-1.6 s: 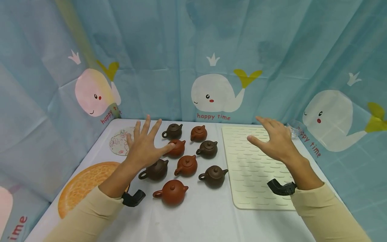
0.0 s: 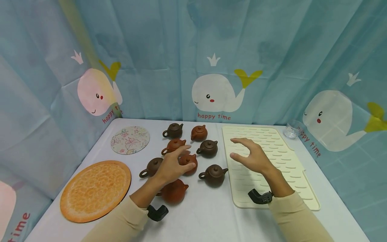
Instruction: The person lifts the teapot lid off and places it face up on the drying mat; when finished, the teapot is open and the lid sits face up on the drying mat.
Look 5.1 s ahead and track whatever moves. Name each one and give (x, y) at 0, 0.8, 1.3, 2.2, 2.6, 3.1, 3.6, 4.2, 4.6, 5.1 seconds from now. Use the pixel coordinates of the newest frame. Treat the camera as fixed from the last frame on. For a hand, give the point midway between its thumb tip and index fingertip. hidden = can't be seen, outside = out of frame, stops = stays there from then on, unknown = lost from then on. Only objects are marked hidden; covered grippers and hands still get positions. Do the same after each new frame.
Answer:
dark brown teapot lid: (215, 171) (215, 171) (215, 171) (214, 171) (215, 170) (217, 165) (219, 161) (223, 157) (230, 154) (239, 153)
left hand: (189, 156) (198, 166) (202, 172) stops
right hand: (228, 148) (215, 161) (213, 167) (210, 169) (212, 169) (216, 163) (220, 161) (223, 159) (230, 151) (238, 154)

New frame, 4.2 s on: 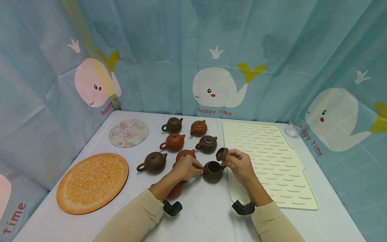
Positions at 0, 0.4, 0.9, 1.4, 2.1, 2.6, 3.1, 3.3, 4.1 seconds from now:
dark brown teapot lid: (222, 154) (229, 152) (239, 151) (257, 156) (285, 168) (293, 176) (296, 183) (296, 184) (292, 185)
right hand: (222, 157) (229, 149) (238, 151) (255, 157) (283, 170) (291, 178) (293, 183) (292, 184) (289, 187)

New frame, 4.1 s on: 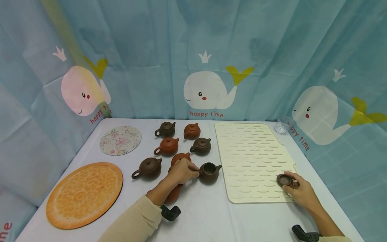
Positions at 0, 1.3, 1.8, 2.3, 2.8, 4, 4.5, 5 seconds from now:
left hand: (195, 173) (187, 161) (164, 157) (147, 169) (147, 179) (147, 189) stops
right hand: (282, 182) (283, 169) (275, 165) (261, 161) (247, 159) (188, 170) (169, 180) (162, 187)

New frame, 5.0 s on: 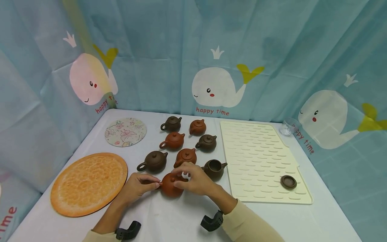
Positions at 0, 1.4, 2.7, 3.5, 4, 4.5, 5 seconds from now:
red clay teapot lid: (172, 180) (172, 179) (187, 166) (204, 160) (224, 158) (244, 162) (255, 164)
right hand: (168, 181) (170, 178) (185, 164) (201, 160) (221, 159) (241, 164) (251, 166)

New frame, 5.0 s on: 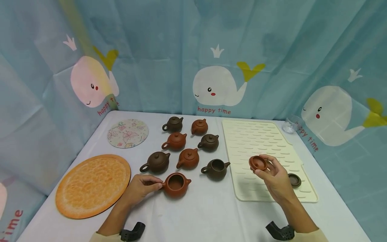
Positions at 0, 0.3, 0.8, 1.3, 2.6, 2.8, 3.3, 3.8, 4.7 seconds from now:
red clay teapot lid: (258, 163) (261, 167) (262, 174) (263, 177) stops
left hand: (157, 186) (157, 186) (157, 185) (157, 185) (154, 179) (154, 175) (161, 165) (171, 159) (176, 163)
right hand: (254, 165) (259, 169) (260, 174) (260, 178) (264, 175) (267, 173) (264, 165) (249, 152) (214, 145)

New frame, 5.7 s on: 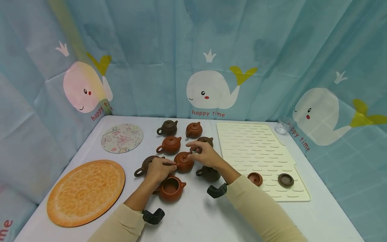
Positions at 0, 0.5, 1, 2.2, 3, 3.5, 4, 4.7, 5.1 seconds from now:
red clay teapot lid: (184, 158) (184, 158) (184, 157) (184, 154) (190, 148) (195, 147) (205, 147) (229, 146) (245, 147)
right hand: (183, 152) (178, 154) (177, 157) (181, 152) (188, 146) (193, 143) (197, 148) (222, 147) (238, 147)

